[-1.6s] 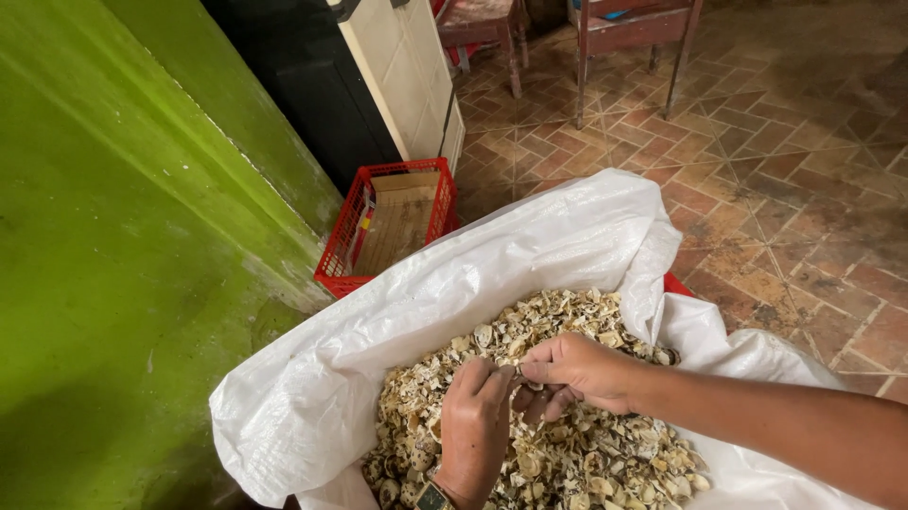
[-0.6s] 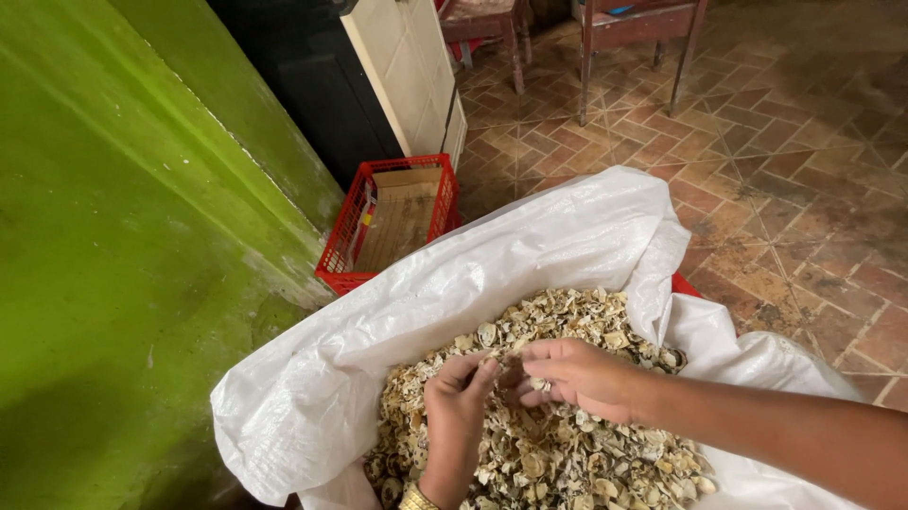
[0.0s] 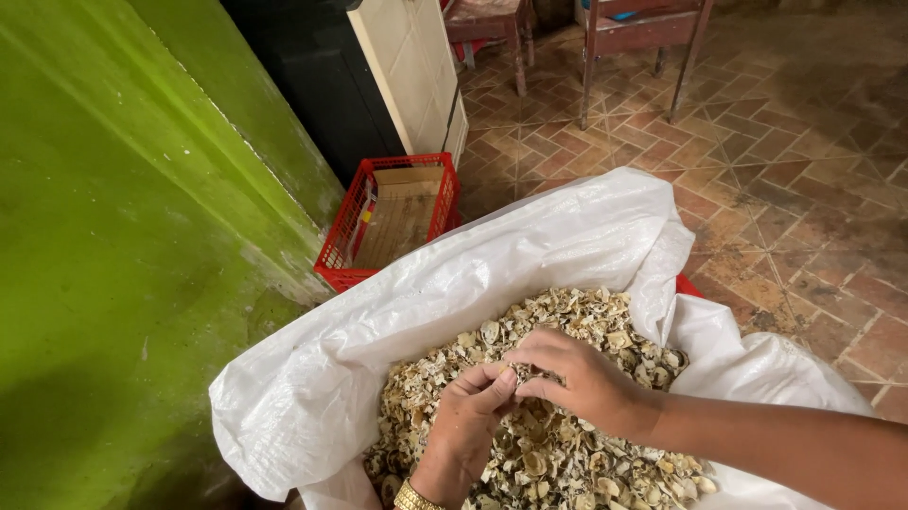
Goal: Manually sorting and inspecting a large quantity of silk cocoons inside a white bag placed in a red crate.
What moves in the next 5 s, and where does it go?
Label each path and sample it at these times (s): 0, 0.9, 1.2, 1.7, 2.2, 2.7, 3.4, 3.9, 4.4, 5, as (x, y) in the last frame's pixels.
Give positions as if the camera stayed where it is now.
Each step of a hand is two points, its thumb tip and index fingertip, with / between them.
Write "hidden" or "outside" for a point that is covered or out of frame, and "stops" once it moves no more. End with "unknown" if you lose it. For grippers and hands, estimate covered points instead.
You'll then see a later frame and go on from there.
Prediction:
left hand: (513, 371)/(517, 371) (513, 367)/(534, 393) (509, 374)/(532, 389) (505, 362)/(501, 402) (492, 364)/(487, 393) (499, 377)/(497, 387) (510, 384)/(510, 408) (503, 394)/(504, 409) (495, 380)/(494, 409) (507, 402)/(504, 404)
right hand: (517, 390)/(502, 361) (513, 380)/(506, 379) (520, 379)/(542, 394) (518, 366)/(545, 380) (522, 377)/(549, 380) (528, 371)/(546, 380) (543, 383)/(559, 398) (546, 363)/(523, 354) (550, 326)/(535, 331) (551, 350)/(582, 358)

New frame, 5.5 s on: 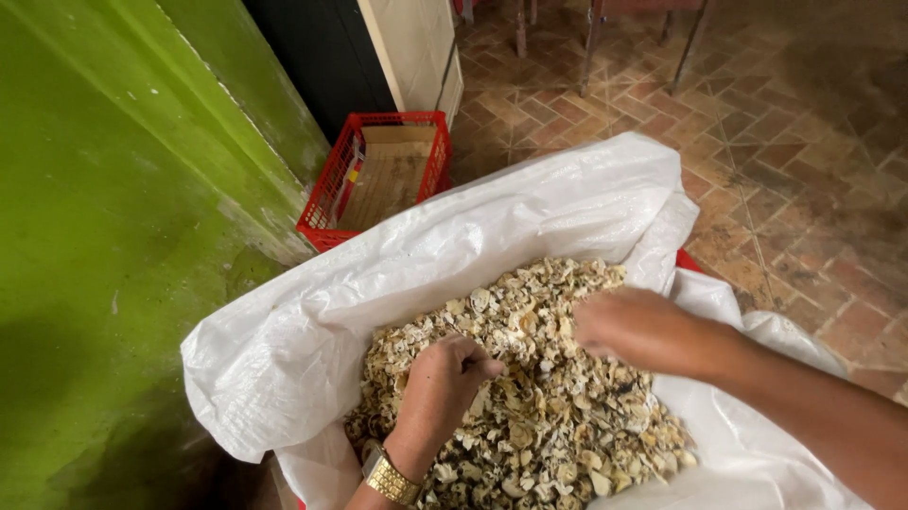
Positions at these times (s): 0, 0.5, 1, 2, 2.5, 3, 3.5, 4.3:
small bunch of speckled shells: hidden (564, 373) (535, 349) (516, 345) (515, 340) hidden hidden hidden
small bunch of speckled shells: hidden hidden hidden hidden hidden hidden (502, 330) (482, 302)
left hand: (504, 368)/(488, 379) (515, 368)/(517, 365) (526, 367)/(525, 364) (512, 346)/(514, 384) (502, 337)/(506, 367) (488, 342)/(494, 314) (481, 318)/(491, 342) (482, 312)/(485, 297)
right hand: (587, 340)/(619, 348) (580, 380)/(600, 382) (532, 363)/(534, 363) (531, 349)/(520, 355) (528, 348)/(526, 357) (616, 331)/(597, 336) (512, 338)/(511, 338) (482, 299)/(490, 315)

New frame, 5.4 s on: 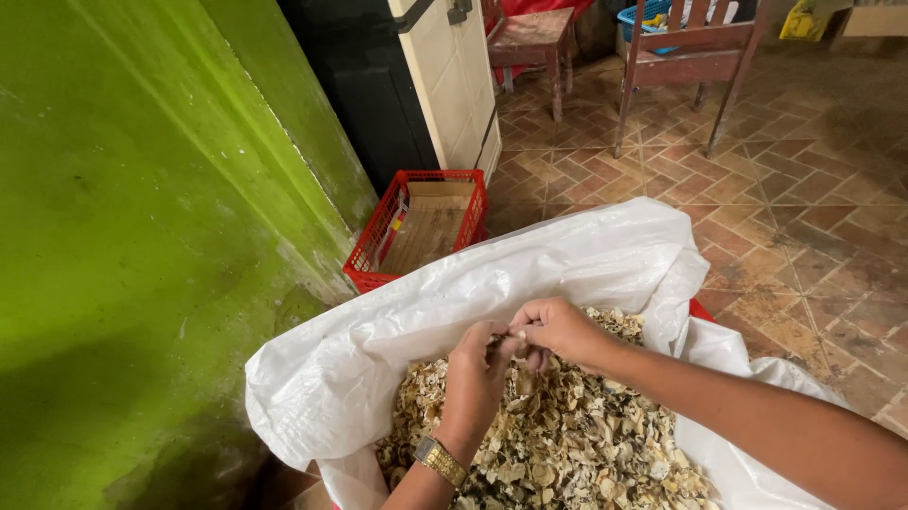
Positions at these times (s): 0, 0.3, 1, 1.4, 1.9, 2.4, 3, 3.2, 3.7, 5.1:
left hand: (517, 344)/(518, 340) (496, 341)/(490, 367) (466, 378)/(501, 357) (489, 375)/(494, 390) (476, 370)/(510, 355) (493, 387)/(508, 370) (507, 357)/(519, 367) (518, 350)/(530, 367) (498, 379)/(510, 375) (476, 392)/(489, 370)
right hand: (514, 335)/(512, 346) (520, 364)/(529, 374) (539, 358)/(508, 363) (518, 349)/(545, 357) (522, 372)/(490, 343) (520, 375)/(539, 393) (520, 372)/(504, 360) (514, 369)/(520, 373) (510, 394)/(492, 355) (527, 484)/(501, 378)

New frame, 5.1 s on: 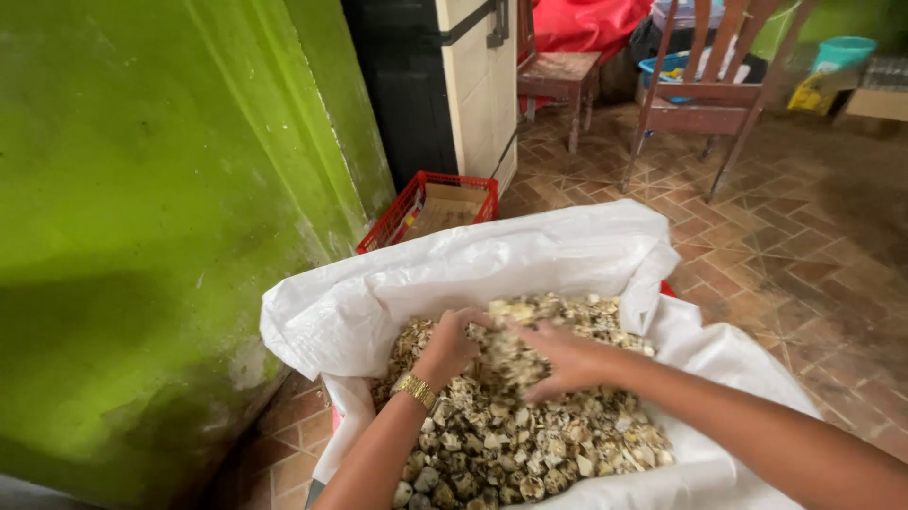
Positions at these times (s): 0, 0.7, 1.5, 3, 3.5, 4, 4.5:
left hand: (477, 344)/(492, 326) (489, 335)/(487, 335) (508, 332)/(511, 330) (507, 337)/(504, 334) (517, 329)/(515, 319) (511, 328)/(511, 321) (505, 329)/(518, 309)
right hand: (515, 403)/(503, 323) (508, 339)/(514, 312) (592, 347)/(590, 341) (517, 347)/(503, 326) (514, 328)/(514, 322) (511, 331)/(498, 322) (514, 327)/(512, 319)

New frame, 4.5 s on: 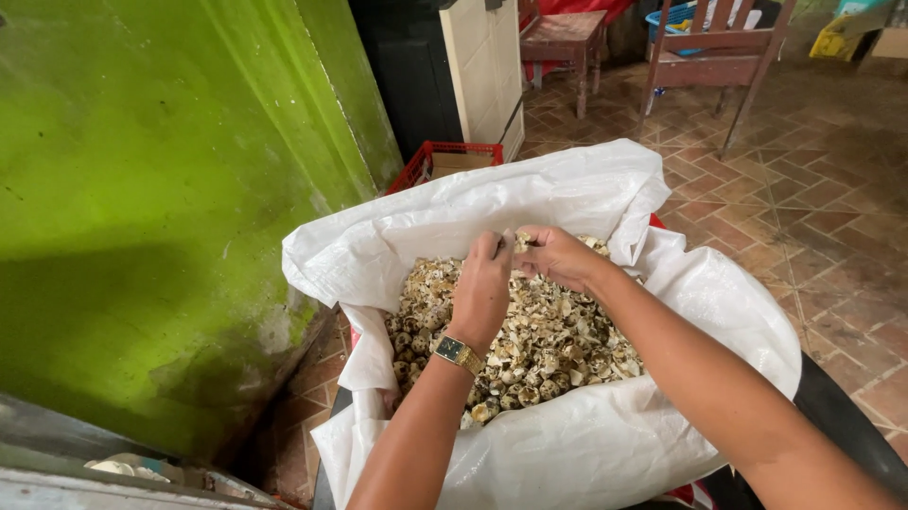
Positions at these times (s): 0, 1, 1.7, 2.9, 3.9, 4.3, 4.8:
small bunch of speckled shells: (519, 245) (495, 250) (512, 267) hidden hidden hidden hidden
left hand: (500, 262)/(511, 243) (498, 260)/(487, 258) (501, 269)/(495, 268) (438, 292)/(432, 292) (505, 285)/(493, 264) (500, 284)/(491, 269) (494, 274)/(492, 275)
right hand: (507, 258)/(505, 251) (503, 247)/(508, 259) (505, 247)/(500, 263) (453, 362)/(443, 357) (499, 249)/(498, 255) (500, 261)/(497, 265) (502, 252)/(500, 268)

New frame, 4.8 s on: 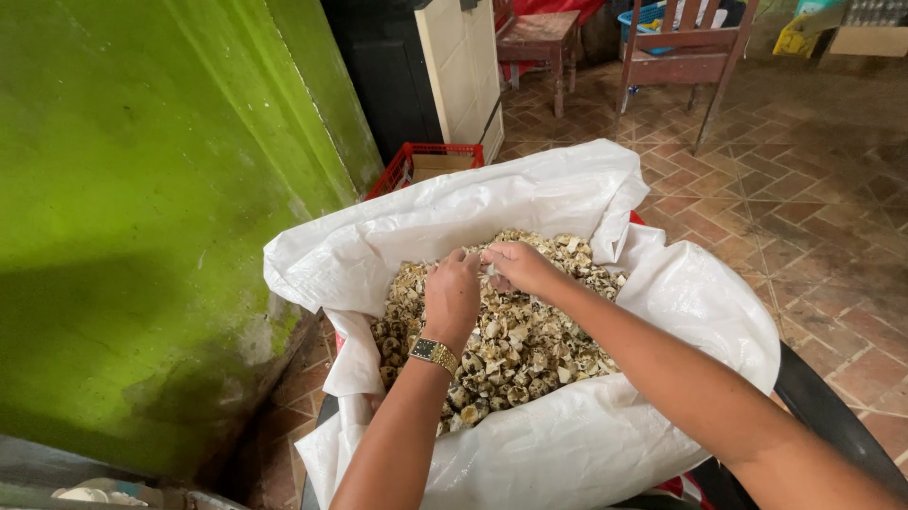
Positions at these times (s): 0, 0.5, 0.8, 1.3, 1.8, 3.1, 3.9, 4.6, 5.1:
left hand: (478, 275)/(476, 276) (467, 251)/(474, 287) (470, 256)/(481, 272) (468, 282)/(465, 278) (457, 307)/(443, 317) (469, 293)/(465, 285) (473, 287)/(468, 285) (462, 322)/(450, 318) (458, 284)/(451, 272)
right hand: (485, 252)/(483, 269) (479, 258)/(481, 265) (475, 247)/(482, 265) (480, 247)/(498, 267) (480, 263)/(488, 272) (483, 279)/(484, 286) (482, 270)/(483, 268) (501, 264)/(516, 273) (495, 263)/(493, 268)

